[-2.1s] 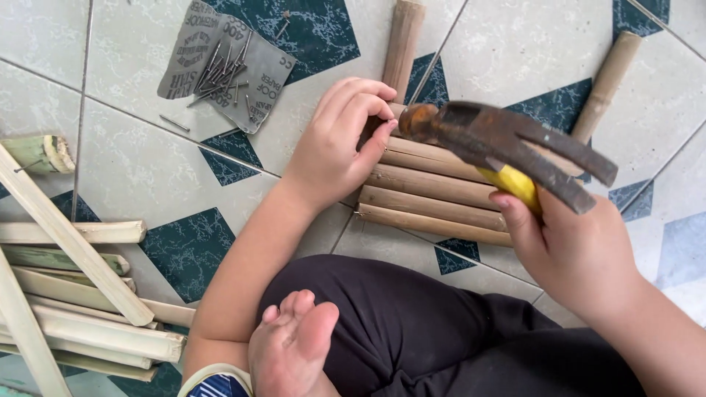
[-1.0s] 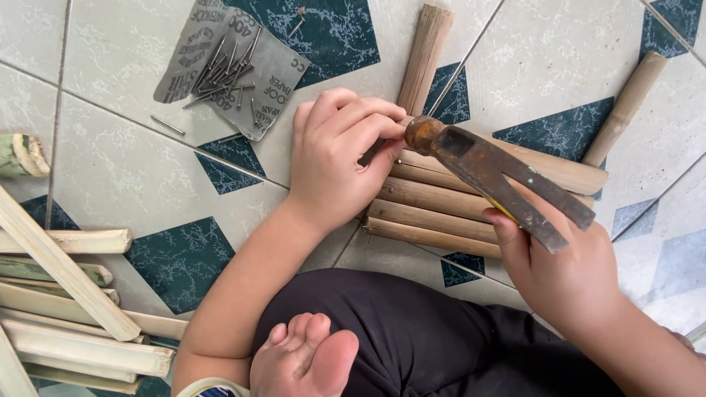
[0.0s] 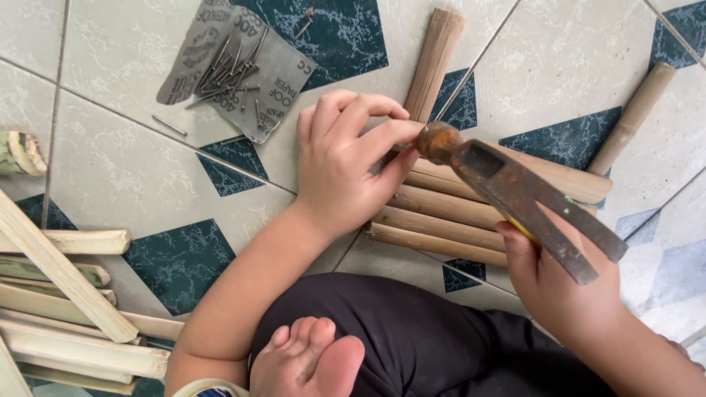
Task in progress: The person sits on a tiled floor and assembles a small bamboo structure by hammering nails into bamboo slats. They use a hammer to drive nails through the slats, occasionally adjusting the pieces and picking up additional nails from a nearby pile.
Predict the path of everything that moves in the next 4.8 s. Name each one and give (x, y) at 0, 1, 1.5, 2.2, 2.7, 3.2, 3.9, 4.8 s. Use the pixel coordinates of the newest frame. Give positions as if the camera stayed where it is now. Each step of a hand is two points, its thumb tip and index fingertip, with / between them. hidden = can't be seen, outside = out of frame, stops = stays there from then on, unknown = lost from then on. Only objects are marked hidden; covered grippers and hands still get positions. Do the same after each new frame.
rusty claw hammer with yellow handle: (507, 185) (509, 177) (484, 202) (486, 203) (488, 200) (497, 196) (506, 209) (503, 180)
left hand: (414, 144)/(419, 135) (409, 140)/(409, 139) (405, 146)/(406, 144) (398, 154)/(398, 142) (400, 151)/(403, 138) (399, 152)/(401, 139) (401, 153)/(403, 141) (405, 149)/(417, 140)
right hand: (509, 225)/(514, 202) (508, 215)/(513, 196) (502, 230)/(520, 218) (506, 240)/(518, 220) (515, 246)/(518, 218) (524, 241)/(527, 223) (516, 245)/(521, 240) (515, 222)/(523, 205)

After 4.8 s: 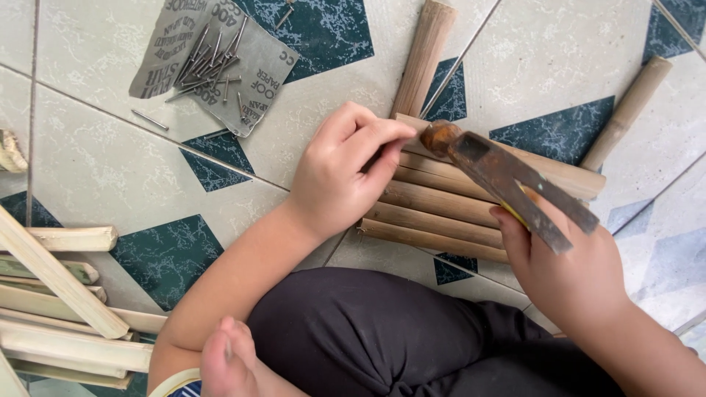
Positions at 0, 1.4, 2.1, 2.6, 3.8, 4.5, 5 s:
rusty claw hammer with yellow handle: (496, 171) (478, 176) (480, 174) (463, 175) (490, 176) (493, 181) (494, 189)
left hand: (399, 141)/(410, 131) (397, 145)/(394, 141) (393, 140)/(392, 136) (393, 139)/(382, 133) (393, 135)/(389, 127) (393, 143)/(380, 137) (387, 142)/(385, 123)
right hand: (508, 211)/(516, 195) (495, 219)/(498, 206) (496, 216)/(498, 199) (491, 221)/(492, 191) (495, 213)/(499, 207) (502, 216)/(497, 212) (501, 221)/(501, 216)

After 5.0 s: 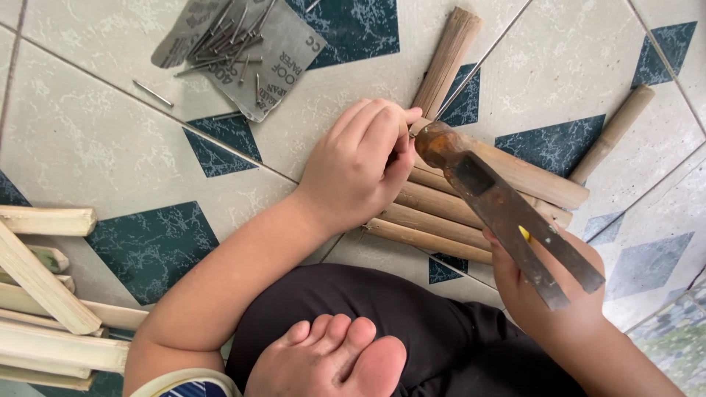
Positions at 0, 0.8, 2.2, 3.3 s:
left hand: (407, 147)/(411, 129) (411, 147)/(414, 135) (386, 145)/(391, 138) (424, 167)/(399, 130)
right hand: (499, 232)/(502, 227) (503, 238)/(498, 230) (493, 235)/(499, 219) (500, 247)/(508, 236)

